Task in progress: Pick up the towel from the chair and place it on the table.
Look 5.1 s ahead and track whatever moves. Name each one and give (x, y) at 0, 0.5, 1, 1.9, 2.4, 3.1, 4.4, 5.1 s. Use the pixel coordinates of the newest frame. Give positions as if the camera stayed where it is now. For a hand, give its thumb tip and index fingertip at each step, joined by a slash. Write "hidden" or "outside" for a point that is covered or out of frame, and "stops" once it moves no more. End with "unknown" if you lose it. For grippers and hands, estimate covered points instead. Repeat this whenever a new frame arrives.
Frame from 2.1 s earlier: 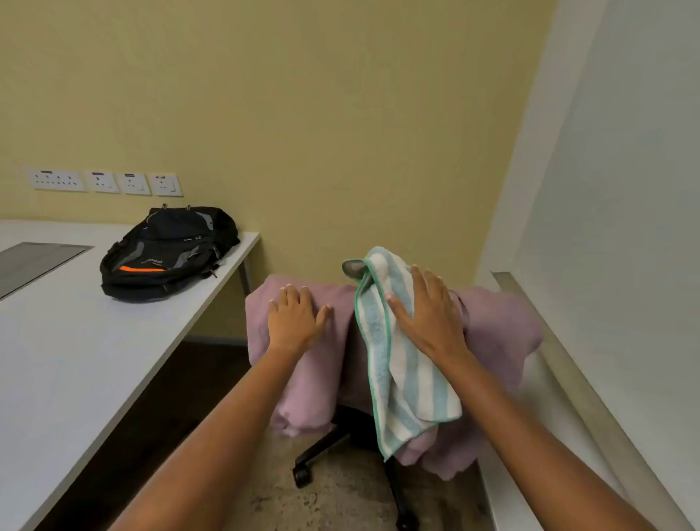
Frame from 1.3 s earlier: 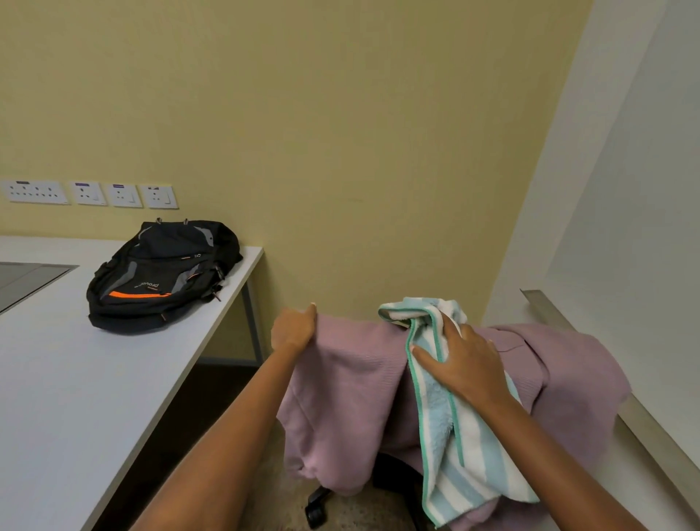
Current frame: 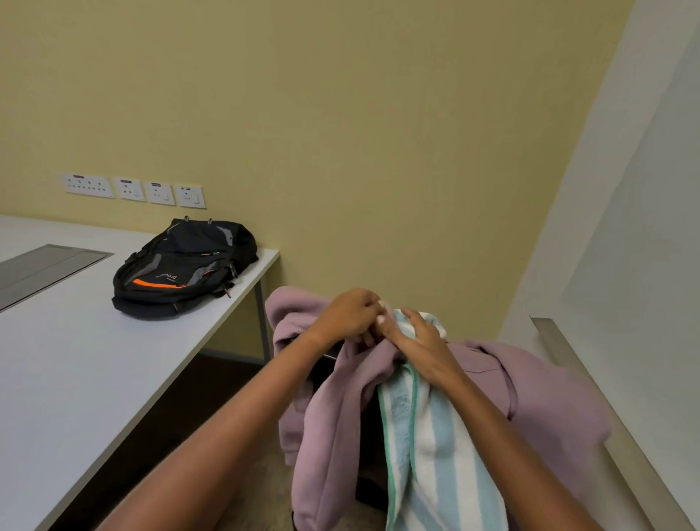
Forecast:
green and white striped towel: (435, 432) (432, 436) (448, 443) (475, 448) (477, 454) (451, 489) hidden (427, 478)
pink sweatshirt: (366, 400) (366, 390) (384, 393) (401, 417) (405, 423) (433, 398) (418, 444) (415, 414)
left hand: (377, 306)/(381, 322) (328, 314)/(313, 314) (345, 278)/(346, 299) (448, 354)/(411, 314) (440, 356)/(406, 305) (402, 334)/(395, 311) (416, 369)/(383, 320) (427, 440)/(406, 324)
right hand: (373, 316)/(395, 305) (383, 341)/(387, 319) (409, 343)/(400, 313) (474, 360)/(475, 347) (578, 370)/(573, 365) (427, 330)/(424, 362) (400, 412)/(440, 323) (453, 453)/(463, 322)

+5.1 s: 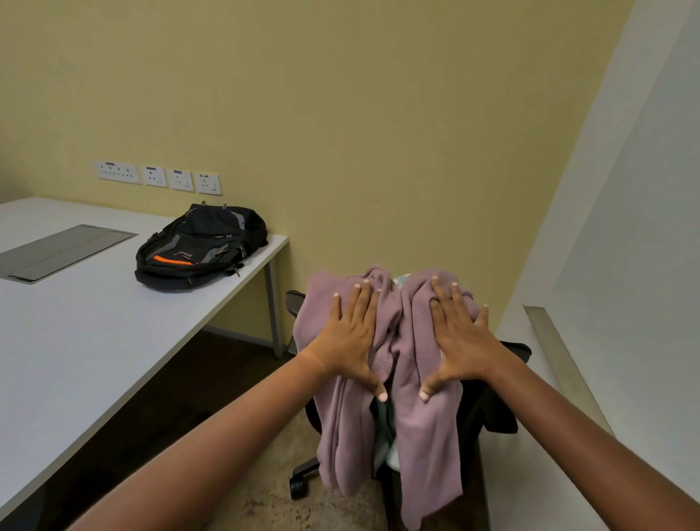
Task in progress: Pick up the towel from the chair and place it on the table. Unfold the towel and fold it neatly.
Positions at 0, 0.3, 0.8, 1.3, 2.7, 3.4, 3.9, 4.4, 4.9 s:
green and white striped towel: (385, 416) (387, 394) (389, 359) (298, 266) outside outside outside outside outside
pink sweatshirt: (383, 367) (386, 356) (377, 363) (283, 296) outside outside outside outside outside
left hand: (389, 386)/(378, 288) (384, 361)/(376, 306) (380, 315)/(376, 279) (286, 220)/(280, 180) outside outside outside outside outside
right hand: (408, 395)/(430, 289) (427, 400)/(431, 322) (427, 351)/(444, 287) (337, 247)/(348, 197) outside outside outside outside outside

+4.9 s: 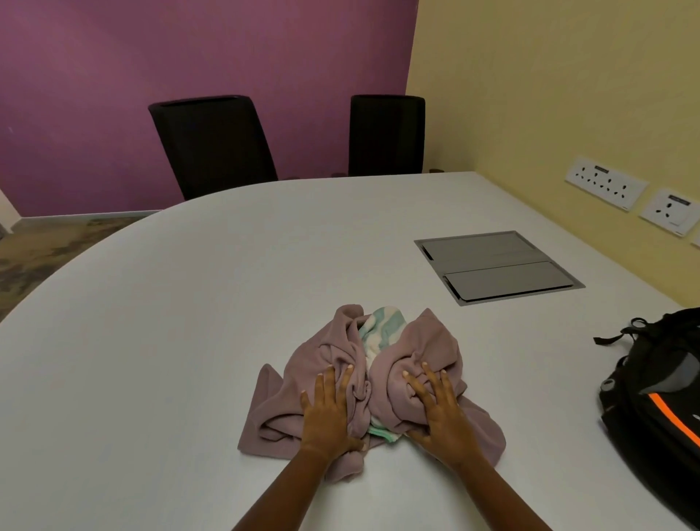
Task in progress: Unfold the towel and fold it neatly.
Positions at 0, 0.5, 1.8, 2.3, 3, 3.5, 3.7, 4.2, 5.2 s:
green and white striped towel: (380, 339) (365, 298) (365, 268) (357, 265) (369, 227) (386, 248) (391, 305) (375, 386) (359, 398)
pink sweatshirt: (370, 389) (359, 350) (353, 315) (348, 318) (352, 322) (360, 312) stops
left hand: (378, 464)/(339, 368) (363, 377)/(335, 322) (372, 287)/(346, 256) (365, 285)/(337, 258) (377, 280)/(343, 275) (348, 276)/(358, 275) (344, 272)/(357, 276) (392, 280)/(398, 274) (214, 311)/(219, 310)
right hand: (397, 445)/(400, 372) (385, 375)/(387, 318) (349, 271)/(365, 263) (357, 250)/(361, 245) (386, 192)/(385, 175) (416, 207)/(416, 189) (424, 278)/(418, 261) (401, 299)/(399, 285) (546, 330)/(525, 325)

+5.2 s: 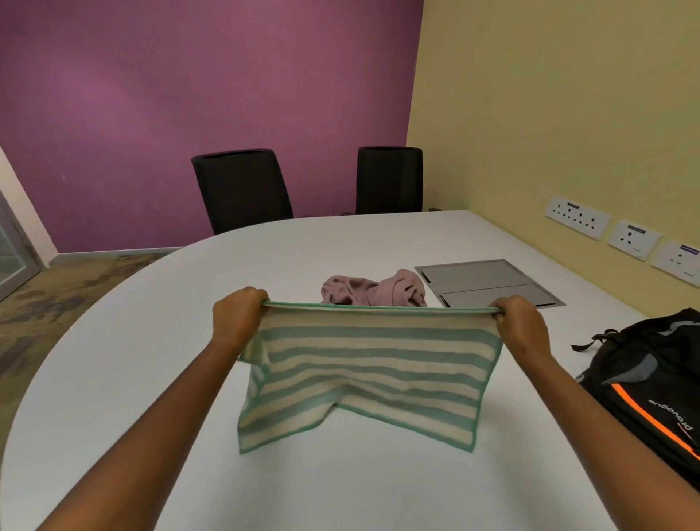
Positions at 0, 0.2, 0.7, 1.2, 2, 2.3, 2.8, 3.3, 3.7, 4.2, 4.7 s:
green and white striped towel: (367, 367) (371, 352) (410, 402) (419, 421) (411, 418) (413, 415) (417, 388) (414, 457) (416, 479) (409, 464) (405, 465)
left hand: (263, 299)/(265, 301) (248, 291)/(248, 293) (229, 353)/(228, 359) (284, 459)/(282, 441) (306, 432)/(298, 404) (301, 422)/(302, 419) (253, 374)/(260, 372) (251, 461)/(251, 474) (261, 469)/(255, 476) (265, 432)/(261, 442) (270, 442)/(269, 438)
right hand: (506, 315)/(493, 314) (519, 295)/(512, 294) (552, 374)/(540, 372) (549, 458)/(542, 459) (535, 427)/(520, 423) (537, 413)/(525, 409) (539, 366)/(532, 363) (547, 430)/(548, 439) (538, 427)/(535, 433) (520, 402)/(516, 405) (501, 420)/(505, 418)

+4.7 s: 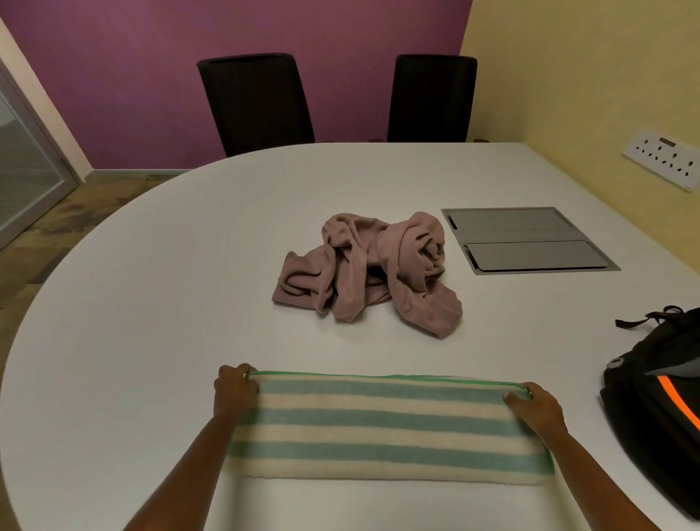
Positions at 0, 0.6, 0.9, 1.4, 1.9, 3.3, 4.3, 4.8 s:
green and white striped towel: (388, 427) (382, 416) (382, 418) (378, 405) (372, 409) (379, 414) (309, 409) (286, 410)
left hand: (250, 385)/(251, 380) (252, 368)/(256, 367) (245, 375)/(253, 378) (234, 366)/(233, 371) (276, 384)/(261, 391) (268, 457)/(249, 434) (277, 370)/(292, 372) (242, 372)/(253, 371)
right hand: (507, 395)/(512, 393) (512, 377)/(508, 370) (513, 387)/(506, 377) (510, 349)/(505, 348) (475, 378)/(479, 365) (494, 420)/(505, 415) (247, 432)/(262, 418) (337, 430)/(336, 389)

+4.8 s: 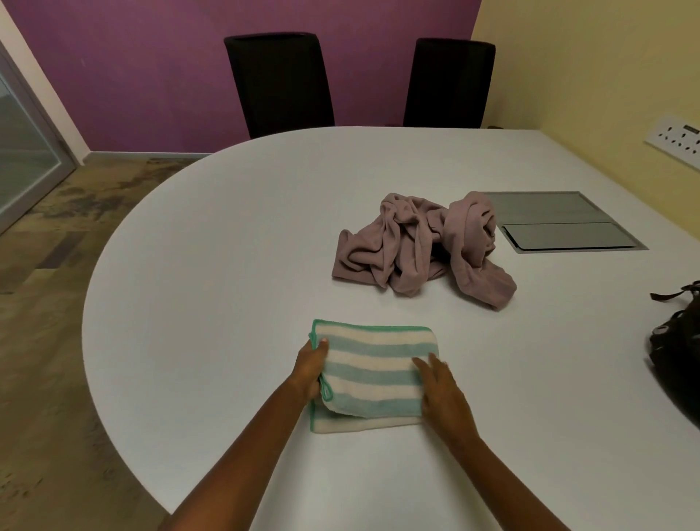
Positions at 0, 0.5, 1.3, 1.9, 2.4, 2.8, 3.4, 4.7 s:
green and white striped towel: (372, 374) (374, 379) (376, 380) (376, 377) (376, 376) (353, 365) (335, 368) (312, 348)
left hand: (328, 340)/(333, 340) (317, 354)/(326, 360) (324, 359)/(308, 338) (354, 381)/(338, 372) (359, 388)/(356, 358) (340, 359)/(353, 359) (315, 354)/(315, 350) (280, 336)/(304, 343)
right hand: (422, 390)/(417, 354) (433, 410)/(427, 379) (453, 399)/(442, 390) (413, 400)/(417, 368) (423, 376)/(428, 382) (364, 344)/(373, 336) (339, 370)/(338, 368) (321, 349)/(331, 327)

